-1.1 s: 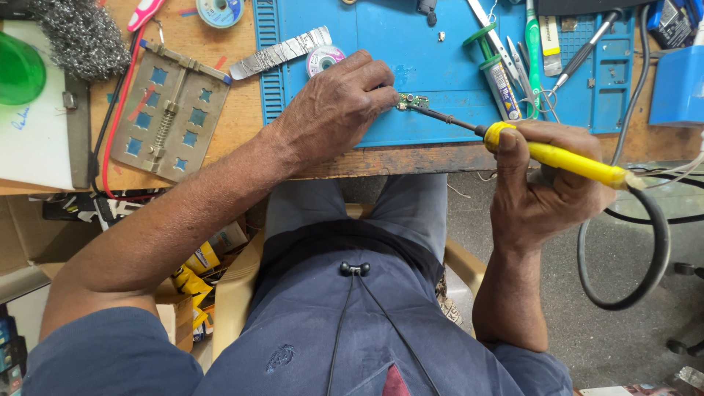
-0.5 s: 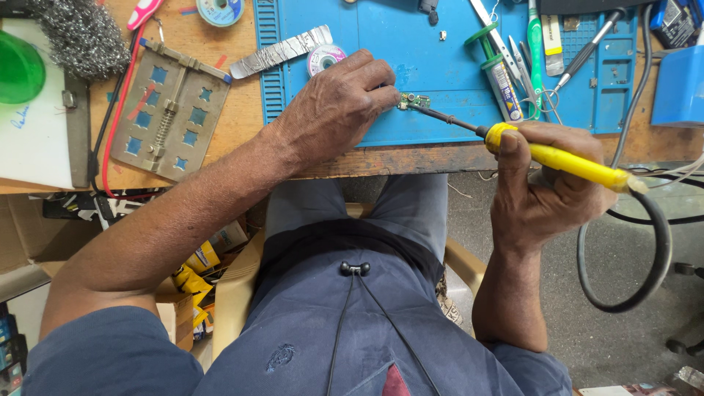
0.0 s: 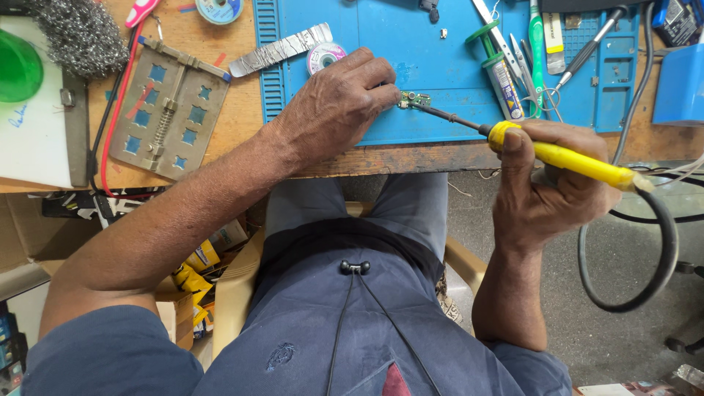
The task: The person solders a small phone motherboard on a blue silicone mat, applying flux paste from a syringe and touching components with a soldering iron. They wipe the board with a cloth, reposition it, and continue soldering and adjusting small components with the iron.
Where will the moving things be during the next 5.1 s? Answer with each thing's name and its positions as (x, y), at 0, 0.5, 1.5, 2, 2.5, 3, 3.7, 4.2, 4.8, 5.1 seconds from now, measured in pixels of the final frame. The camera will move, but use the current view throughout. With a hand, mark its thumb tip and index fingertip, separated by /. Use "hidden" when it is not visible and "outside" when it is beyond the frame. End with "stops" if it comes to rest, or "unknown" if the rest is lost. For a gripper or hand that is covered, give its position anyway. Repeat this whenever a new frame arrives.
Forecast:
yellow soldering iron: (537, 150) (535, 149) (587, 156) (559, 121) (534, 96) (535, 88) (536, 95) (526, 99) stops
small green circuit board: (412, 100) (412, 100) (411, 74) (407, 74) (408, 75) (409, 76) (413, 82) stops
left hand: (380, 102)/(391, 96) (380, 101)/(391, 95) (383, 69)/(391, 64) (388, 91)/(389, 72) (379, 80)/(383, 80) (381, 84)/(384, 82) (382, 84)/(392, 82) (381, 87)/(391, 83) stops
right hand: (515, 131)/(535, 129) (514, 128)/(530, 127) (577, 141)/(585, 142) (542, 101)/(555, 100) (506, 78)/(524, 78) (512, 66)/(527, 67) (511, 76)/(527, 75) (497, 82)/(517, 80) (490, 82)/(507, 87) (499, 83)/(518, 79)

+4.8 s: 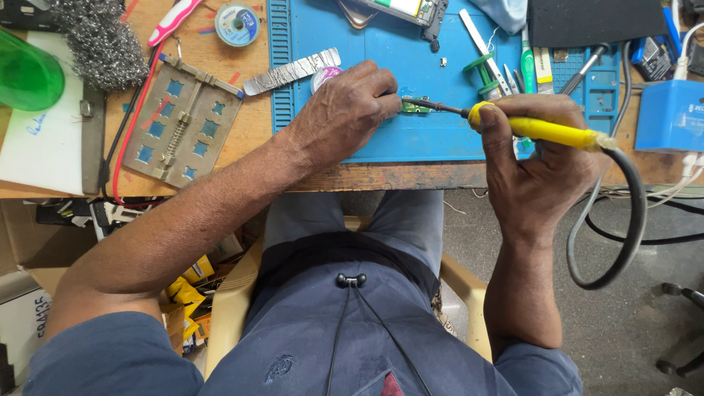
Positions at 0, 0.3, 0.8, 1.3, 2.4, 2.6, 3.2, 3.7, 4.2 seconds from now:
yellow soldering iron: (514, 125) (518, 126) (512, 123) (527, 127) (589, 161) (582, 170) (564, 178) (528, 171) (525, 162)
small green circuit board: (414, 106) (414, 106) (414, 106) (415, 105) (404, 92) (406, 98) stops
left hand: (380, 109)/(394, 104) (380, 108)/(392, 104) (381, 110)/(392, 106) (381, 109)/(392, 106) (383, 91)/(394, 83) (384, 101)/(391, 88) (377, 105)/(391, 96) (372, 106)/(393, 106) (376, 111)/(395, 106)
right hand: (486, 108)/(502, 114) (494, 110)/(512, 107) (481, 107)/(499, 110) (502, 110)/(518, 109) (577, 138)/(592, 140) (574, 148)/(588, 149) (552, 163)/(563, 161) (512, 152)/(530, 151) (506, 142)/(522, 142)

